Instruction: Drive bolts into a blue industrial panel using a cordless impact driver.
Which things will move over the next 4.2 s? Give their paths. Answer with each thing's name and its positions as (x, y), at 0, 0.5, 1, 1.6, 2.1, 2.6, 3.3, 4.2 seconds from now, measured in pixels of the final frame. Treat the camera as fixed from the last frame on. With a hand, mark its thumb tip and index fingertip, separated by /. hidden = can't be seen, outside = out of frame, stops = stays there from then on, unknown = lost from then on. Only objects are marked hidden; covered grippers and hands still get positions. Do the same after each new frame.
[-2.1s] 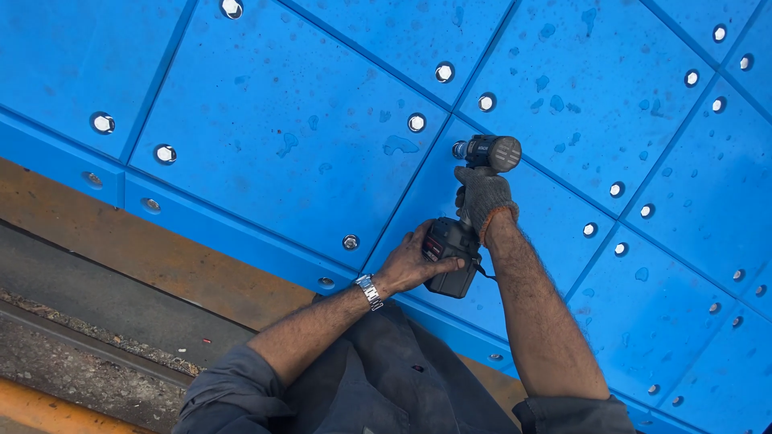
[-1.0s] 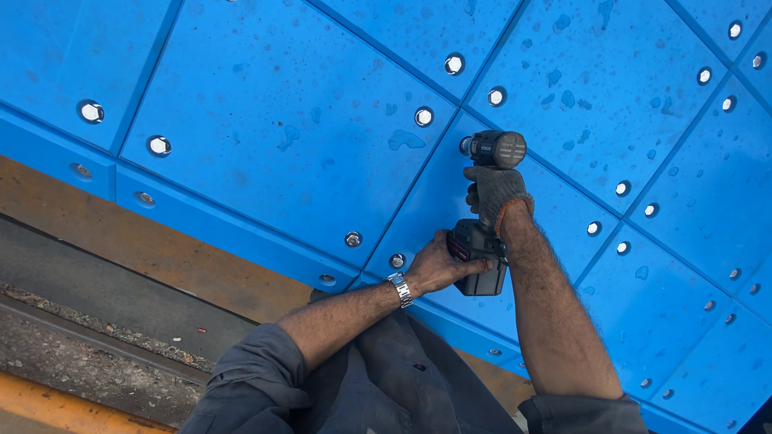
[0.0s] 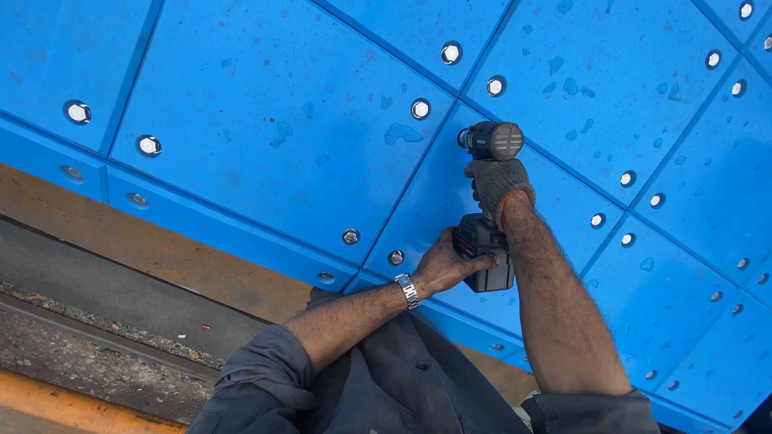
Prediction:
cordless impact driver: (491, 143) (491, 145) (487, 146) (515, 182) (466, 251) (471, 243) (443, 255) (449, 300)
left hand: (494, 267)/(458, 236) (494, 269)/(457, 239) (497, 267)/(462, 240) (513, 312)/(469, 262) (540, 368)/(518, 323) (521, 355)/(469, 309) (453, 365)/(416, 328) (462, 407)/(429, 366)
right hand: (467, 174)/(471, 178) (468, 175)/(472, 181) (464, 175)/(468, 183) (483, 208)/(489, 216) (472, 281)/(461, 277) (457, 272)/(465, 280) (421, 277)/(423, 279) (427, 327)/(430, 334)

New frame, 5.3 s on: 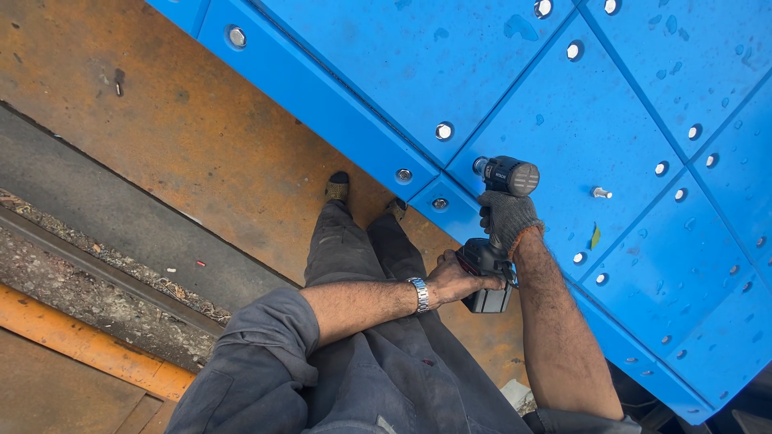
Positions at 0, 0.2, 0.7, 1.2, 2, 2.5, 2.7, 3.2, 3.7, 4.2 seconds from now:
cordless impact driver: (507, 178) (502, 162) (499, 136) (515, 146) (534, 123) (564, 100) (577, 90) (616, 61) (571, 74) (536, 91)
left hand: (499, 287)/(457, 258) (496, 272)/(463, 241) (435, 231)/(407, 193) (484, 74)/(480, 55) (421, 93)/(423, 86) unknown
right hand: (479, 199)/(481, 205) (475, 181)/(477, 183) (463, 143)/(465, 144) (482, 140)/(478, 141) (510, 110)/(500, 117) unknown

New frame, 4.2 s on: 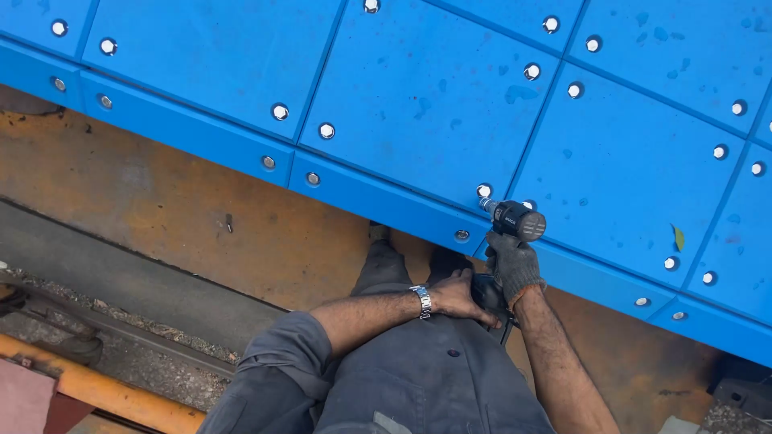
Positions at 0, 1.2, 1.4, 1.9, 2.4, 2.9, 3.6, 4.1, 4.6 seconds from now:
cordless impact driver: (514, 222) (512, 213) (513, 218) (505, 219) (503, 219) (505, 222) (508, 214) (515, 168) (504, 160)
left hand: (492, 327)/(465, 275) (487, 304)/(466, 277) (491, 312)/(463, 285) (495, 314)/(466, 289) (498, 315)/(472, 292) (498, 320)/(470, 292) (500, 320)/(476, 286) (502, 261)/(475, 235) (490, 241)/(466, 224)
right hand: (489, 234)/(488, 245) (487, 223)/(487, 232) (487, 228)/(486, 236) (480, 234)/(481, 242) (481, 237)/(482, 245) (481, 239)/(483, 247) (482, 228)/(484, 238) (488, 182)/(491, 192) (481, 174)/(483, 184)

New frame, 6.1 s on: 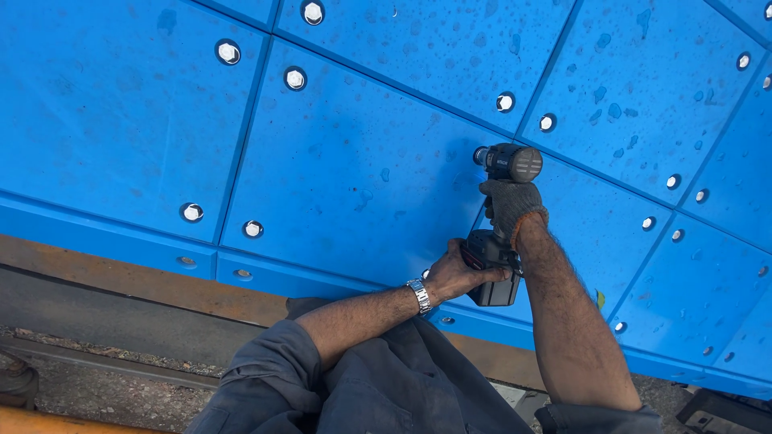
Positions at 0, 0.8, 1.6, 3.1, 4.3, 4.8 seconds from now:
cordless impact driver: (509, 165) (500, 153) (496, 149) (515, 107) (521, 113) (521, 106)
left hand: (503, 274)/(461, 241) (505, 268)/(464, 240) (504, 265)/(464, 237) (459, 203)/(421, 180) (516, 229)/(480, 213) (527, 228)/(483, 212)
right hand: (482, 185)/(485, 195) (475, 180)/(480, 186) (472, 176)/(477, 183) (479, 117)/(477, 126) (492, 139)/(495, 150) (494, 138)/(497, 146)

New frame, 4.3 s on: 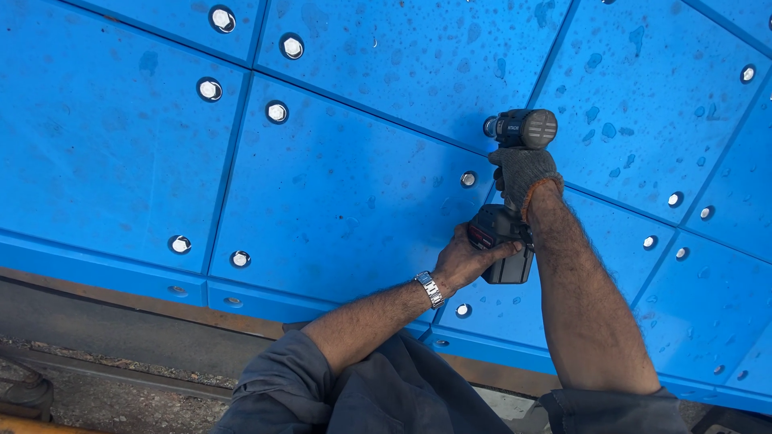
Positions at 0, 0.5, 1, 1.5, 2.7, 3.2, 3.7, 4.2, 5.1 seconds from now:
cordless impact driver: (521, 131) (521, 125) (519, 125) (511, 128) (535, 166) (547, 159) (556, 151) (541, 142) (535, 142)
left hand: (517, 252)/(482, 231) (527, 252)/(485, 231) (525, 251)/(481, 230) (523, 251)/(483, 229) (518, 307)/(467, 250) (515, 296)/(472, 244) (514, 289)/(474, 240) (529, 289)/(488, 246) (528, 292)/(487, 245)
right hand: (491, 158)/(495, 169) (493, 158)/(497, 166) (491, 157)/(496, 165) (485, 158)/(490, 165) (500, 191)/(503, 205) (510, 182)/(510, 195) (518, 174)/(519, 182) (508, 172)/(510, 184) (502, 174)/(504, 186)

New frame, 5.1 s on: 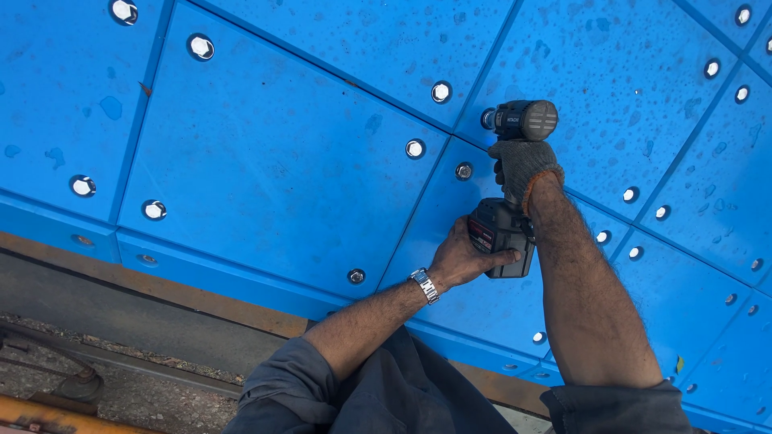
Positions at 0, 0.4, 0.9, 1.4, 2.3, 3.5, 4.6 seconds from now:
cordless impact driver: (522, 123) (517, 120) (526, 121) (478, 144) (460, 141) (447, 140) (451, 123)
left hand: (514, 263)/(474, 224) (512, 258)/(472, 221) (515, 268)/(473, 224) (478, 287)/(437, 240) (455, 283)/(419, 246) (460, 282)/(430, 241) (469, 269)/(439, 235)
right hand: (492, 152)/(494, 164) (488, 150)/(490, 161) (488, 151)/(493, 162) (447, 174)/(454, 184) (430, 169)/(433, 177) (419, 171)/(427, 174) (423, 160)/(428, 167)

